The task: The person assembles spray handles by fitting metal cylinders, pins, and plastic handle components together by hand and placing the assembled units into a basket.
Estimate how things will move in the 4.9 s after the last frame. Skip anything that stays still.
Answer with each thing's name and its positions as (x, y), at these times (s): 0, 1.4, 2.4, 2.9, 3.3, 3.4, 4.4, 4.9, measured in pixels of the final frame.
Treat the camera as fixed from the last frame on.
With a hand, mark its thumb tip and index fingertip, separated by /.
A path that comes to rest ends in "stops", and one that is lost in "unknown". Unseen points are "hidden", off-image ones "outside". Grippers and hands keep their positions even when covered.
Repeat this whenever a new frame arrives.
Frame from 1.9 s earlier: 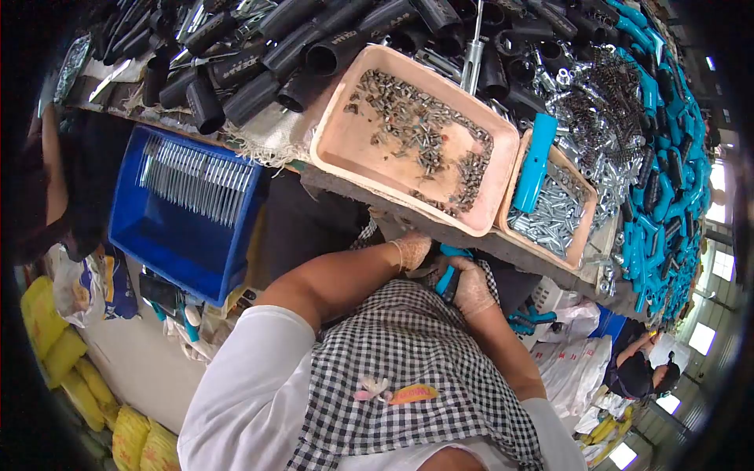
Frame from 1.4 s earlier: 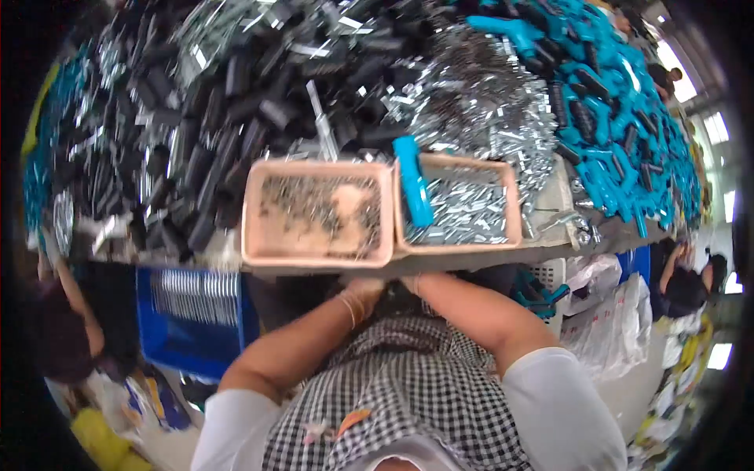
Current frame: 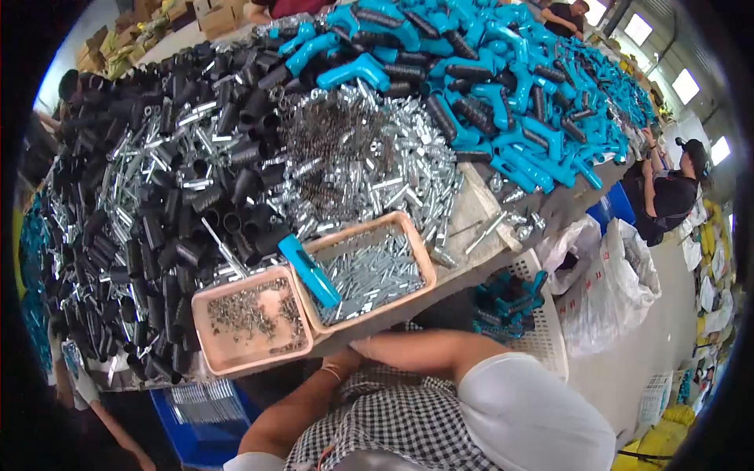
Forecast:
assembled teal and black spray handle: hidden (550, 311) (528, 293) stops
chrome cylinder body: hidden hidden hidden hidden (381, 276) (389, 267) (367, 285) (393, 365)
short metal cylinder sleeve: hidden hidden hidden hidden hidden hidden (211, 208) (367, 373)
left hand: (357, 349)/(353, 346) (409, 360)/(416, 351) (288, 317)/(265, 302) (276, 302)/(267, 280) (231, 242)/(217, 225) (217, 210)/(207, 201) (208, 218)/(206, 175) (378, 380)/(356, 362)

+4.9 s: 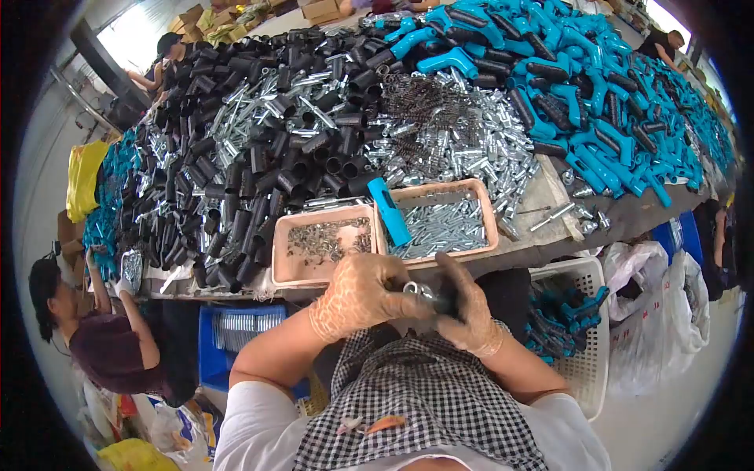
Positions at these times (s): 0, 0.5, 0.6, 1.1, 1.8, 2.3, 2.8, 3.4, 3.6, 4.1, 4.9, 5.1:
chrome cylinder body: (438, 299) (541, 278) (525, 271) (460, 319) (384, 336) (385, 330) (401, 326) (427, 336) (423, 332) stops
short metal cylinder sleeve: (413, 291) (537, 245) (507, 242) (424, 319) (362, 340) (362, 331) (371, 319) (396, 325) stops
long thin metal rod: hidden hidden hidden hidden hidden hidden (245, 311) (340, 312) (361, 316) (356, 317) (363, 320) (365, 321)
left hand: (420, 296)/(407, 280) (446, 215)/(438, 201) (442, 219)/(439, 202) (410, 340)/(414, 311) (354, 351)/(342, 316) (269, 322)/(262, 319) (252, 317)/(254, 315) (318, 298)/(322, 289) (335, 304)/(348, 302) (329, 303)/(348, 306) (340, 305)/(358, 308) (342, 308)/(361, 309)
right hand: (432, 315)/(434, 259) (558, 245)/(527, 263) (534, 276)/(517, 277) (462, 328)/(442, 300) (384, 347)/(377, 327) (379, 346)/(376, 326) (393, 338)/(389, 315) (422, 340)/(421, 325) stops

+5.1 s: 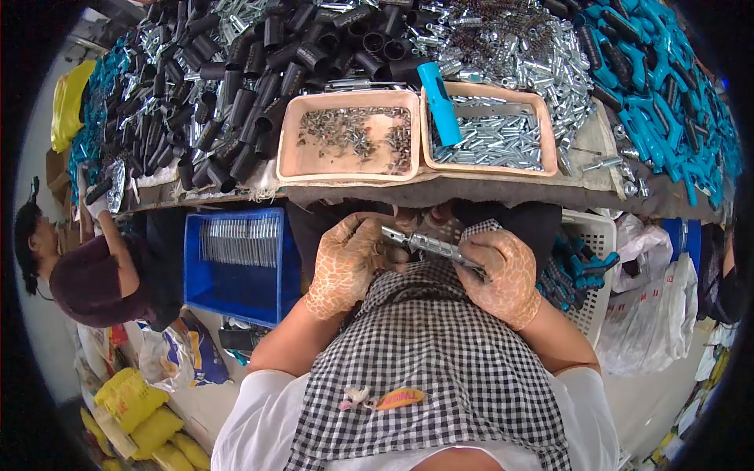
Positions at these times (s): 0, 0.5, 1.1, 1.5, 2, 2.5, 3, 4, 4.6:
teal plastic handle shell: (439, 104) (439, 104) (439, 104) (439, 104) (439, 104) (439, 104) (439, 104) (446, 125) (419, 186)
chrome cylinder body: (467, 259) (459, 260) (460, 263) (463, 265) (446, 267) (458, 269) (447, 262) (505, 253) (528, 238)
short metal cylinder sleeve: (431, 245) (427, 245) (429, 249) (429, 251) (420, 256) (422, 256) (420, 252) (470, 231) (495, 217)
left hand: (371, 216)/(392, 219) (372, 212)/(393, 219) (378, 216)/(398, 221) (380, 217)/(398, 227) (384, 217)/(396, 227) (384, 219)/(393, 234) (391, 227)/(400, 241) (449, 123)/(480, 100) (417, 192)/(444, 153)
right hand: (460, 268)/(464, 250) (454, 267)/(456, 248) (454, 270)/(456, 252) (453, 271)/(457, 254) (454, 277)/(449, 271) (449, 279)/(453, 262) (449, 278)/(449, 256) (486, 265)/(495, 234) (516, 251)/(523, 223)

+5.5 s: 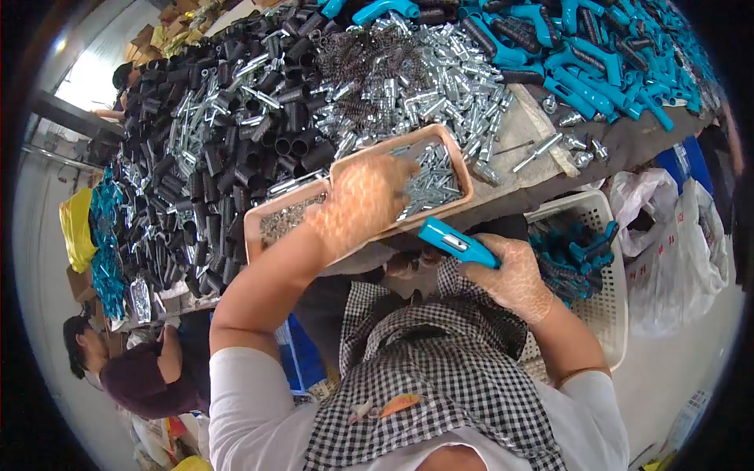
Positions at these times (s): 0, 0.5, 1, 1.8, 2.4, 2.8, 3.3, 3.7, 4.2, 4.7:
teal plastic handle shell: (457, 244) (446, 253) (430, 278) (406, 315) (391, 297) (391, 298) (388, 310) stops
left hand: (403, 218)/(413, 184) (379, 198)/(388, 182) (403, 294)/(399, 279) (379, 334)/(392, 289) (308, 214)/(299, 213) (285, 214)/(281, 205) (279, 246)/(285, 237) (267, 240)/(264, 230) (303, 233)/(300, 223) (265, 226)/(262, 221)
right hand: (458, 272)/(464, 260) (452, 279)/(462, 258) (427, 300)/(431, 273) (423, 334)/(409, 298) (415, 322)/(401, 289) (416, 321)/(400, 289) (412, 332)/(396, 298) (406, 335)/(388, 298) stops

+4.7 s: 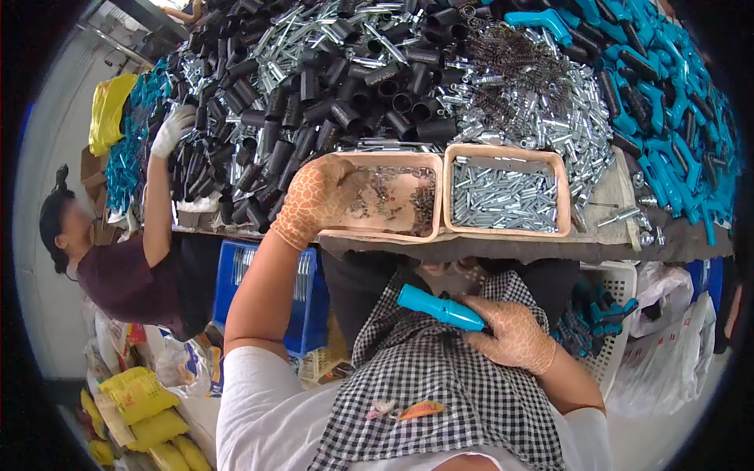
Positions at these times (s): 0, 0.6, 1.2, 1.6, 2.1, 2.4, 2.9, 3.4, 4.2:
teal plastic handle shell: (441, 309) (439, 309) (440, 307) (438, 309) (438, 310) (439, 309) (440, 308) (446, 293) (457, 313)
left hand: (359, 178)/(353, 171) (342, 180)/(334, 173) (342, 169)/(332, 143) (354, 183)/(340, 176) (387, 201)/(388, 181) (392, 185)/(390, 169) (405, 199)/(400, 189) (370, 185)/(369, 172) (431, 323)/(456, 293)

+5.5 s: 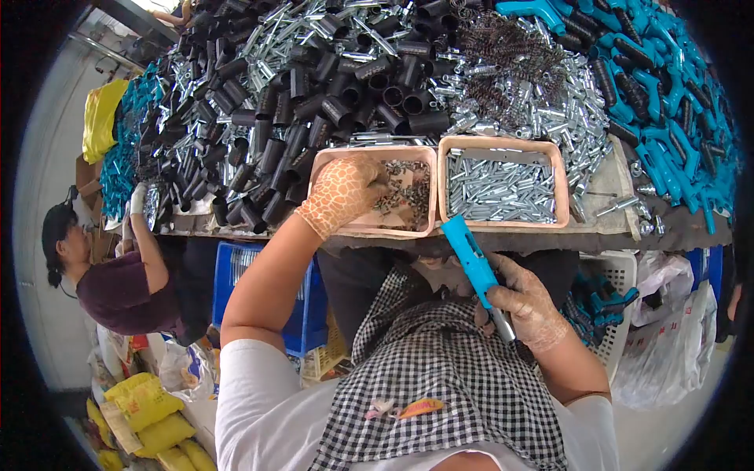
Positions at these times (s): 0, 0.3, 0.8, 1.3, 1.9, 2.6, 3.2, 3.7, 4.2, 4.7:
teal plastic handle shell: (471, 259) (469, 266) (469, 273) (462, 274) (464, 270) (456, 274) (458, 312) (452, 315) (459, 317) (445, 302)
chrome cylinder body: (502, 324) (498, 332) (496, 340) (492, 340) (493, 336) (490, 338) (488, 354) hidden hidden hidden
left hand: (383, 192)/(379, 184) (378, 187)/(373, 177) (375, 184)/(369, 175) (357, 180)/(357, 172) (409, 179)/(393, 173) (406, 258)/(405, 242) (439, 319)/(442, 304) (435, 336)/(448, 287) (434, 331)/(459, 294) (422, 315)/(449, 286)
right hand: (488, 296)/(473, 261) (489, 302)/(467, 268) (487, 308)/(465, 275) (485, 305)/(460, 276) (486, 300)/(462, 275) (482, 298)/(455, 282) (467, 328)/(449, 296) (469, 342)/(455, 302) (471, 339)/(465, 298) (464, 324)/(453, 274)

